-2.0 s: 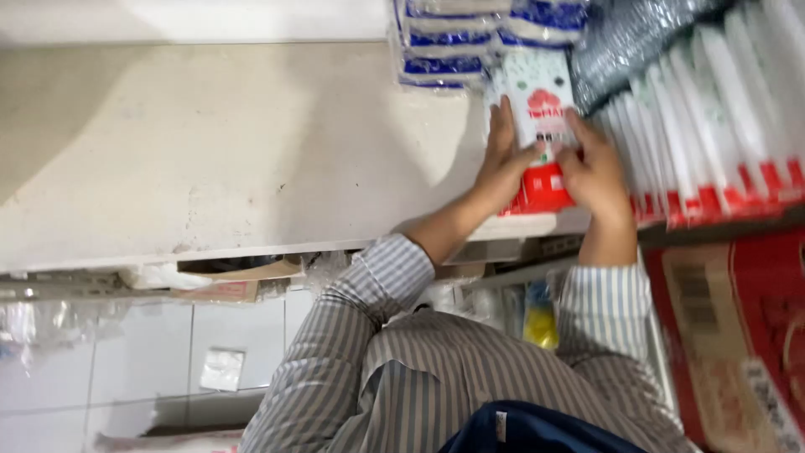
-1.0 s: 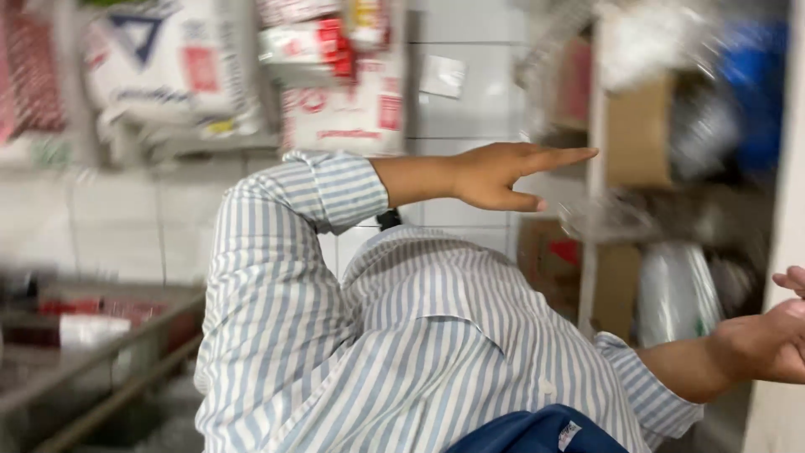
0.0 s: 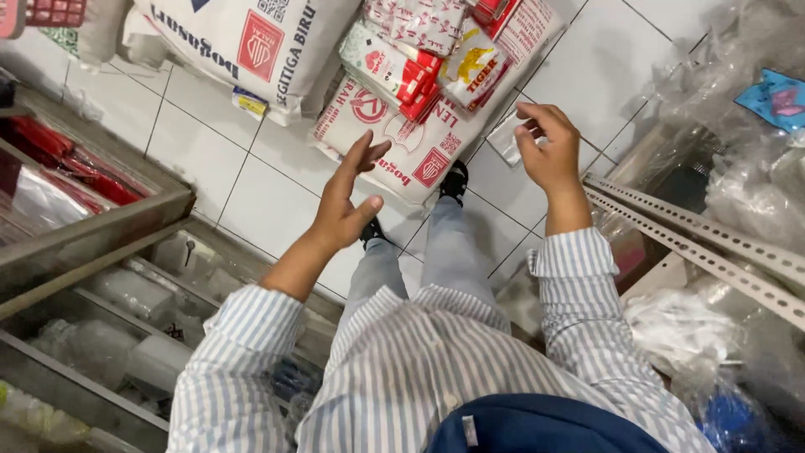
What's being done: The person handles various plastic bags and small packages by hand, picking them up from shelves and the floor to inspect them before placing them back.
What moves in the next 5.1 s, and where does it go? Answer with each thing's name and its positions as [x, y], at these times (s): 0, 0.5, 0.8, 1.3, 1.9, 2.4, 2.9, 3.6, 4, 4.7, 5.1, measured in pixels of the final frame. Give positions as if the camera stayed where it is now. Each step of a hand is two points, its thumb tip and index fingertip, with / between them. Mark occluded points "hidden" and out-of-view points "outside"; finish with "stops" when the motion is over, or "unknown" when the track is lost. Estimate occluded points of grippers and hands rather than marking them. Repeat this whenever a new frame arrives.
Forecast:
Tiger plastic bag pack: [473, 67] [473, 67] [453, 35] [460, 41] [508, 101] [654, 169] [593, 349] outside outside outside outside
left hand: [382, 198]/[365, 132] [371, 125]/[347, 96] [384, 130]/[367, 96] [383, 137]/[375, 109] [486, 72]/[509, 63] [664, 226]/[675, 237] outside outside outside outside outside
right hand: [520, 134]/[519, 112] [452, 26]/[462, 16] [451, 8]/[460, 9] [468, 10]/[474, 4] [516, 148]/[529, 107] [626, 270]/[746, 302] outside outside outside outside outside

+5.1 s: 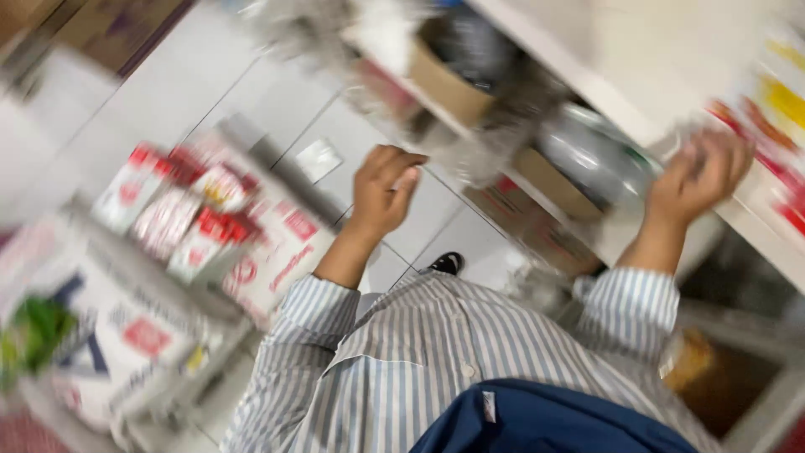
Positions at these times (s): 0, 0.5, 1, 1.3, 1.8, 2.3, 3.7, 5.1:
Tiger plastic bag pack: [223, 189] [223, 189] [223, 189] [223, 189] [197, 270] [190, 266] outside [260, 271]
left hand: [419, 165]/[424, 157] [169, 301]/[192, 281] [164, 371]/[178, 365] [191, 351]/[194, 348] [208, 337]/[213, 335] [208, 328]/[213, 326] [197, 392]/[198, 375] [247, 309]/[247, 286]
right hand: [689, 143]/[692, 139] [300, 242]/[287, 236] [265, 286]/[262, 279] [248, 280]/[248, 272] [227, 263]/[214, 248] [219, 253]/[217, 248] outside/[174, 430] [259, 236]/[241, 219]

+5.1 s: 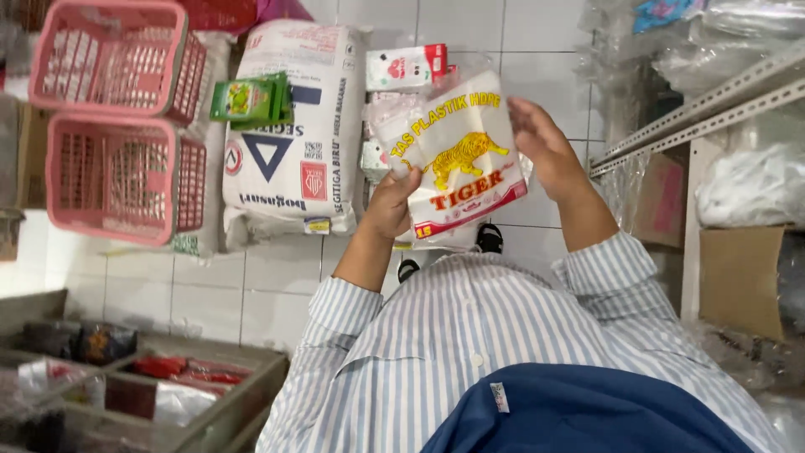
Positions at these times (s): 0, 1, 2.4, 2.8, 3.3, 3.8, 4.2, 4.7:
Tiger plastic bag pack: [458, 157] [659, 341] outside hidden hidden hidden hidden hidden
Tiger plastic bag pack: [413, 131] [413, 131] [413, 131] [413, 131] [413, 131] [413, 131] [413, 131] [296, 108]
left hand: [416, 172]/[434, 155] [599, 298]/[619, 284] outside [565, 301]/[604, 283] [335, 222]/[331, 197] [247, 189]/[234, 170] [263, 160]/[245, 148] [292, 168]/[276, 165]
right hand: [519, 134]/[510, 101] [659, 374]/[666, 369] outside [627, 405]/[626, 394] [421, 235]/[424, 211] [356, 180]/[366, 158] [344, 147]/[348, 142] [327, 132]/[328, 120]

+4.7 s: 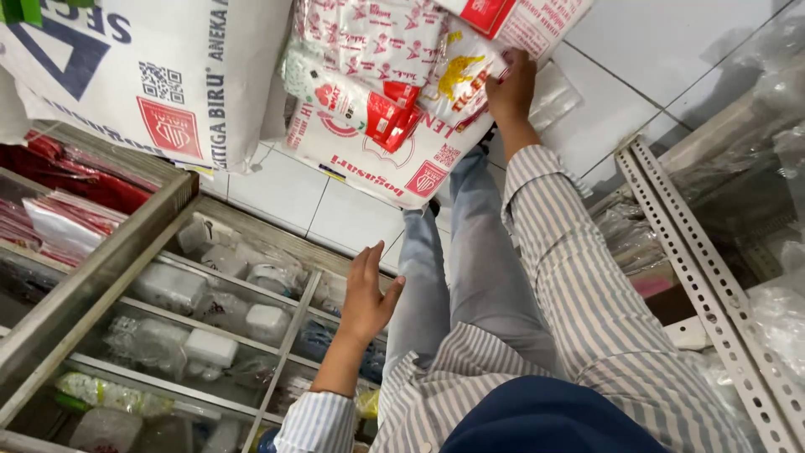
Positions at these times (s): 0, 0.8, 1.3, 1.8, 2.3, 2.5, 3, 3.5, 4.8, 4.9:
Tiger plastic bag pack: [462, 78] [531, 323] outside outside outside outside outside outside hidden hidden
left hand: [401, 278]/[378, 243] [446, 305]/[440, 272] outside outside outside outside outside outside outside outside
right hand: [491, 78]/[508, 53] [562, 290]/[550, 254] outside outside outside outside outside outside outside outside

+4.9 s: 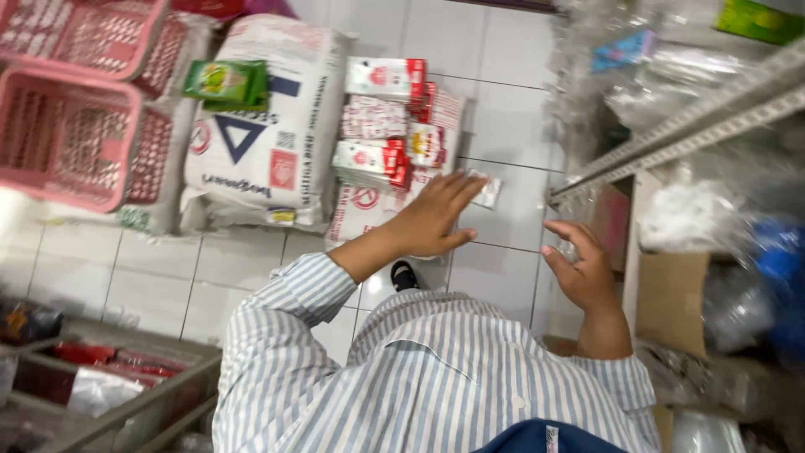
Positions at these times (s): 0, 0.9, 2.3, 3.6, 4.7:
Tiger plastic bag pack: [426, 143] [426, 143] [331, 148] [476, 23] outside
left hand: [475, 235]/[485, 178] [256, 115]/[234, 101] [282, 144]/[283, 149] outside outside
right hand: [545, 247]/[547, 222] [320, 118]/[317, 115] [332, 129]/[332, 133] outside outside

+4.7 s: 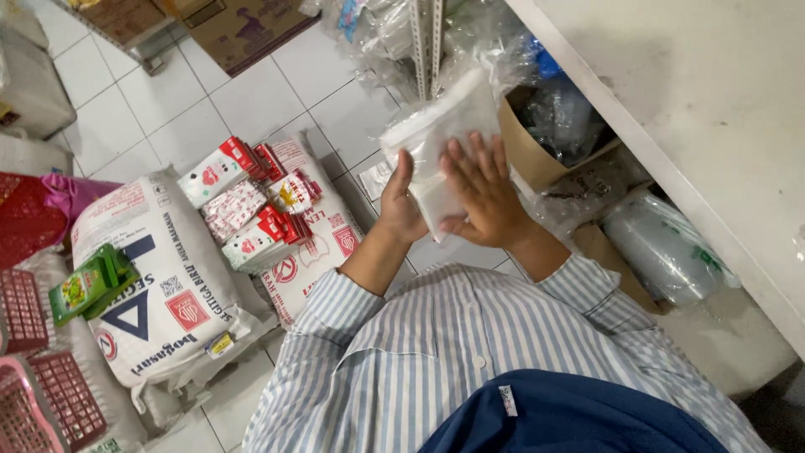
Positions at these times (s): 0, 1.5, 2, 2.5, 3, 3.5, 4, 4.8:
Tiger plastic bag pack: [443, 151] outside hidden hidden hidden hidden hidden hidden
Tiger plastic bag pack: [293, 193] [293, 193] [293, 193] [293, 193] [293, 193] [279, 310] [295, 300] [283, 305]
left hand: [399, 152]/[446, 137] [722, 365]/[773, 318] [571, 273]/[587, 261] [268, 336]/[286, 339] [212, 433]/[223, 430] [263, 396]/[268, 388] [279, 369]/[283, 363] [271, 352]/[279, 350]
right hand: [439, 221]/[448, 150] outside [655, 252]/[643, 237] [432, 248]/[422, 242] [323, 304]/[323, 301] [279, 303]/[279, 296] [286, 300]/[295, 285] [278, 294]/[275, 291]

